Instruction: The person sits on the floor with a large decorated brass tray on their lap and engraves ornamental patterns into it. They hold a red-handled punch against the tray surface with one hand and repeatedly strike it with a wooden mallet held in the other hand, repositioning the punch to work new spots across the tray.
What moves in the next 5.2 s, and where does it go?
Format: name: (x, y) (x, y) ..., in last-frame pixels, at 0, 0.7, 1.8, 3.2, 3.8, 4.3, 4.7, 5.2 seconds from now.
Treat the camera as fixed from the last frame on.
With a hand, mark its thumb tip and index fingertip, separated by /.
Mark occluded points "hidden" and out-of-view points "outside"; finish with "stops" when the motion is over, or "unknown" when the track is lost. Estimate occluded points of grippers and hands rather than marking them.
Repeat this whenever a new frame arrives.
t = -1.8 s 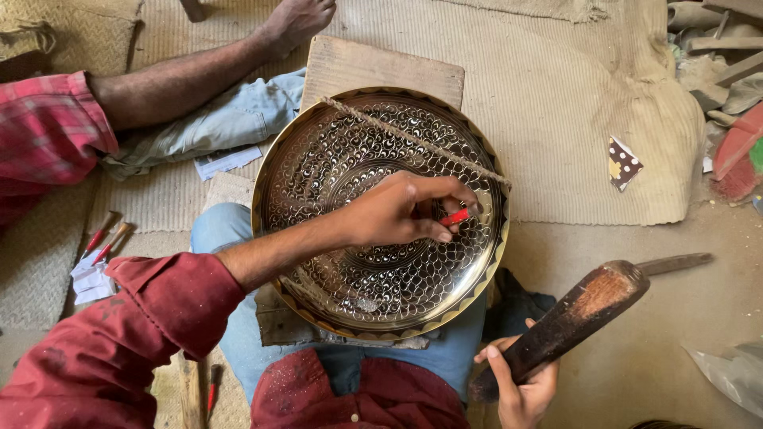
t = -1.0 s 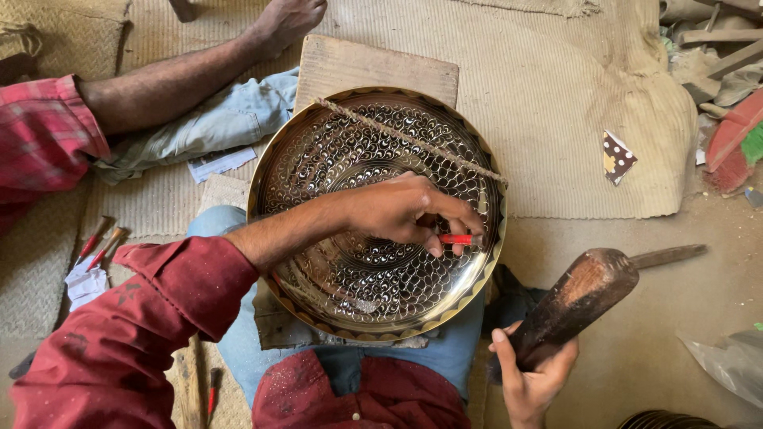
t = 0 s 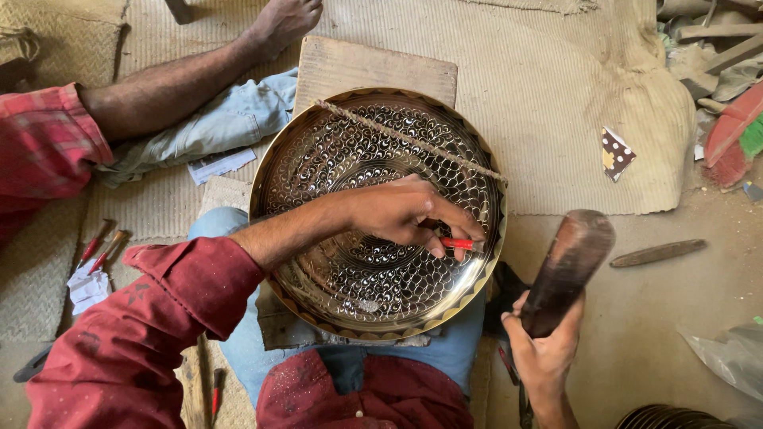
red-handled punch: (459, 243) (461, 242) (443, 194) (450, 214) (450, 217) (452, 214) stops
dark wooden mallet: (560, 281) (524, 277) (560, 264) (525, 247) (529, 243) (569, 224) (569, 225) (528, 237)
left hand: (442, 261)/(485, 238) (446, 255)/(486, 233) (443, 209)/(457, 178) (448, 238)/(461, 206) (443, 237)/(464, 203) (448, 233)/(470, 199) (449, 231)/(469, 196) (448, 228)/(455, 203)
right hand: (512, 311)/(565, 272) (533, 310)/(554, 271) (522, 296)/(580, 258) (551, 275)/(549, 215) (557, 275)/(548, 216) (540, 277)/(582, 202) (548, 272)/(589, 202) (553, 272)/(548, 209)

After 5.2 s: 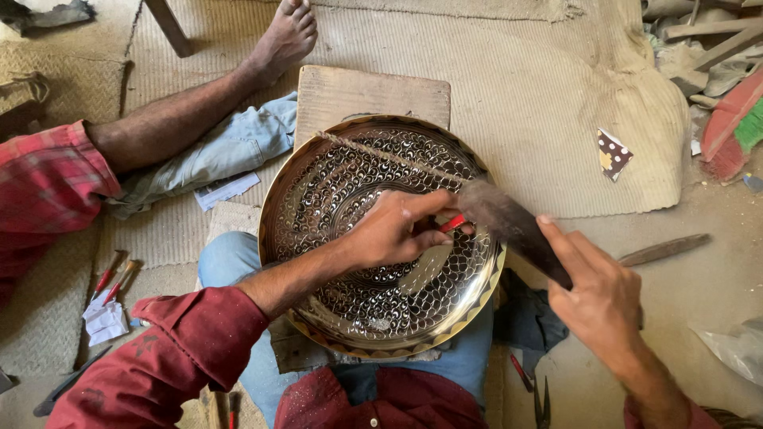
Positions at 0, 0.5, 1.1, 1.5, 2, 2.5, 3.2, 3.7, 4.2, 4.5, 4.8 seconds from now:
red-handled punch: (454, 222) (444, 210) (449, 214) (451, 213) (452, 214) (449, 207) (446, 204) stops
dark wooden mallet: (532, 243) (523, 271) (540, 235) (539, 233) (550, 218) (555, 220) (552, 191) (527, 215) (562, 187) (534, 211) (530, 216)
left hand: (452, 239)/(457, 215) (445, 228)/(455, 190) (447, 233)/(461, 199) (447, 235)/(465, 198) (448, 234)/(464, 197) (446, 226)/(456, 188) (445, 223)/(454, 184) (446, 226)/(457, 187) (449, 220)/(461, 184) (449, 220)/(460, 182) (446, 214)/(447, 191)
right hand: (559, 276)/(549, 214) (484, 305)/(518, 280) (534, 276)/(565, 207) (537, 275)/(561, 203) (544, 267)/(550, 198) (541, 260)/(569, 191) (535, 246)/(562, 183) (540, 250)/(566, 177) (551, 246)/(565, 176) (553, 246)/(565, 175) (553, 245)/(552, 175)

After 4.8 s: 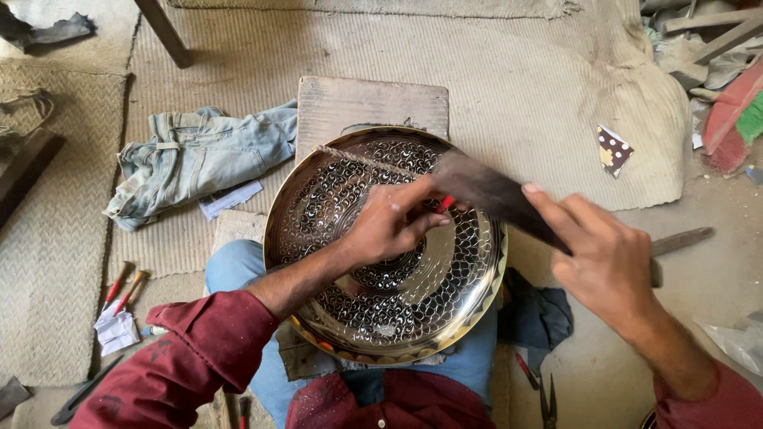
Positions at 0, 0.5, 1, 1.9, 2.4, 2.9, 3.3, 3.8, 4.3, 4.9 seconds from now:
red-handled punch: (447, 204) (431, 196) (431, 198) (434, 196) (436, 195) (426, 185) (425, 186) (427, 188) stops
dark wooden mallet: (531, 218) (615, 145) (518, 202) (545, 168) (529, 195) (520, 192) (534, 160) (512, 179) (527, 162) (524, 181)
left hand: (447, 218)/(448, 195) (433, 212)/(433, 176) (431, 215)/(434, 186) (434, 213)/(438, 178) (436, 210)/(439, 177) (428, 196)/(426, 170) (425, 205)/(424, 171) (430, 202)/(429, 171) stops
right hand: (555, 246)/(551, 177) (546, 211)/(601, 147) (541, 225)/(531, 155) (547, 221)/(547, 149) (554, 224)/(546, 148) (563, 221)/(520, 157) (532, 208)/(522, 139) (533, 210)/(512, 131) (541, 214)/(510, 143) (546, 211)/(520, 139)

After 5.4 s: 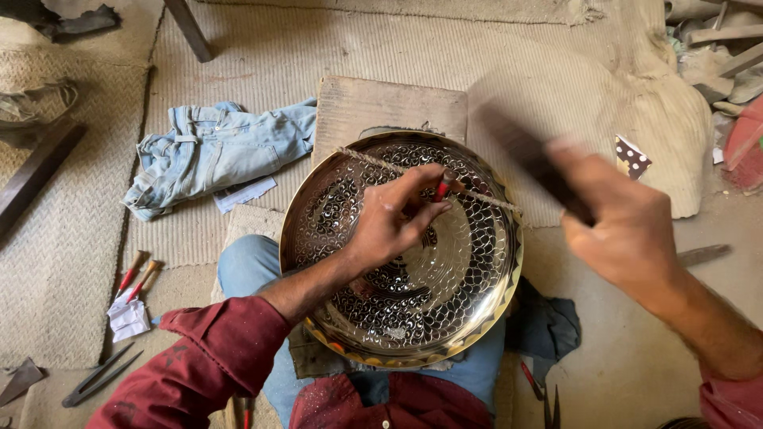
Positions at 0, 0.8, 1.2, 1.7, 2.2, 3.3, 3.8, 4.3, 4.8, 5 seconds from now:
red-handled punch: (442, 188) (391, 184) (402, 189) (411, 197) (411, 199) (406, 196) (406, 201) (400, 198) stops
dark wooden mallet: (551, 169) (527, 283) (574, 206) (530, 161) (503, 152) (493, 150) (500, 178) (492, 171) (487, 153) (486, 141)
left hand: (445, 203)/(446, 173) (403, 204)/(392, 166) (414, 206)/(402, 165) (418, 214)/(411, 173) (417, 212)/(411, 179) (413, 209)/(405, 177) (414, 211)/(402, 182) (409, 212)/(397, 179) (406, 208)/(394, 182) (406, 213)/(393, 185)
right hand: (560, 221)/(539, 142) (488, 317)/(512, 290) (532, 263)/(565, 220) (523, 223)/(570, 138) (526, 196)/(516, 119) (522, 195)/(499, 106) (537, 188)/(467, 152) (529, 189)/(477, 131) (523, 184)/(484, 114) (517, 182)/(487, 95)

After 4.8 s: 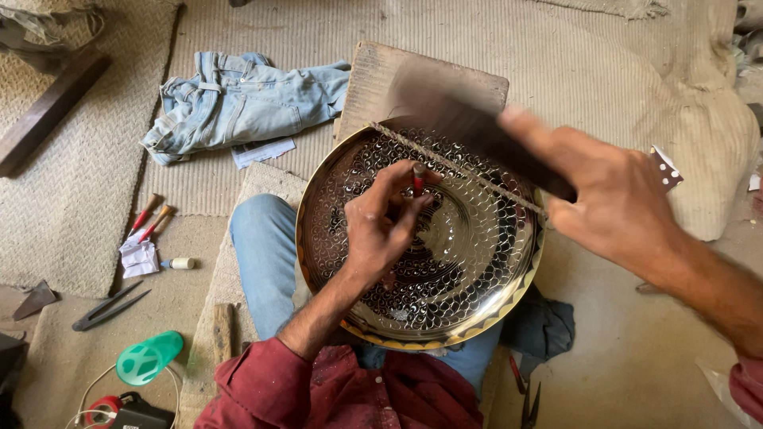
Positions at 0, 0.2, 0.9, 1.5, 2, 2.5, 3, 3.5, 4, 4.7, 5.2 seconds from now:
red-handled punch: (417, 182) (418, 182) (416, 185) (411, 180) (409, 182) (407, 184) (404, 180) (443, 237) (482, 278) (482, 292) (485, 295)
dark wooden mallet: (519, 149) (521, 136) (530, 174) (515, 129) (512, 140) (537, 166) (516, 167) (547, 318) (600, 355) (546, 341) (589, 343)
left hand: (425, 193)/(417, 165) (424, 198)/(416, 167) (422, 197)/(411, 171) (419, 193)/(409, 163) (419, 192)/(409, 164) (419, 193)/(400, 171) (413, 184)/(403, 163) (448, 257)/(452, 213) (471, 300)/(504, 266) (463, 301)/(500, 286) (470, 307)/(510, 291)
right hand: (550, 186)/(525, 107) (544, 183)/(533, 88) (564, 188)/(498, 146) (536, 178)/(526, 78) (544, 175)/(507, 103) (566, 181)/(484, 138) (559, 196)/(517, 123) (490, 321)/(529, 304) (516, 370)/(556, 348) (547, 376)/(580, 349) (546, 371)/(585, 334)

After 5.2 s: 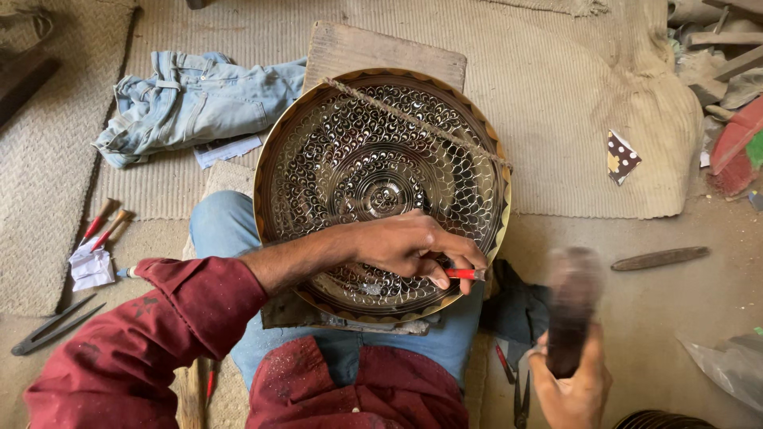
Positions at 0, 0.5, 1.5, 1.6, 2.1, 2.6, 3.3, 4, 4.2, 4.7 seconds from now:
red-handled punch: (463, 274) (465, 273) (467, 268) (465, 269) (467, 269) (468, 260) (471, 260) (471, 261) stops
dark wooden mallet: (570, 319) (549, 318) (576, 318) (609, 324) (577, 313) (550, 290) (552, 295) (576, 298) (563, 299) (642, 365)
left hand: (448, 288)/(487, 268) (450, 289)/(488, 268) (449, 279)/(484, 260) (453, 285)/(487, 260) (453, 282)/(489, 259) (458, 283)/(489, 250) (460, 281)/(491, 249) (462, 281)/(494, 251) (463, 279)/(496, 252) (460, 283)/(497, 261)
right hand: (531, 353)/(566, 310) (543, 347)/(572, 305) (550, 341)/(588, 301) (542, 337)/(593, 309) (542, 333)/(603, 310) (540, 325)/(583, 278) (552, 325)/(590, 276) (549, 327)/(584, 280) (545, 331)/(582, 280) (561, 341)/(669, 341)

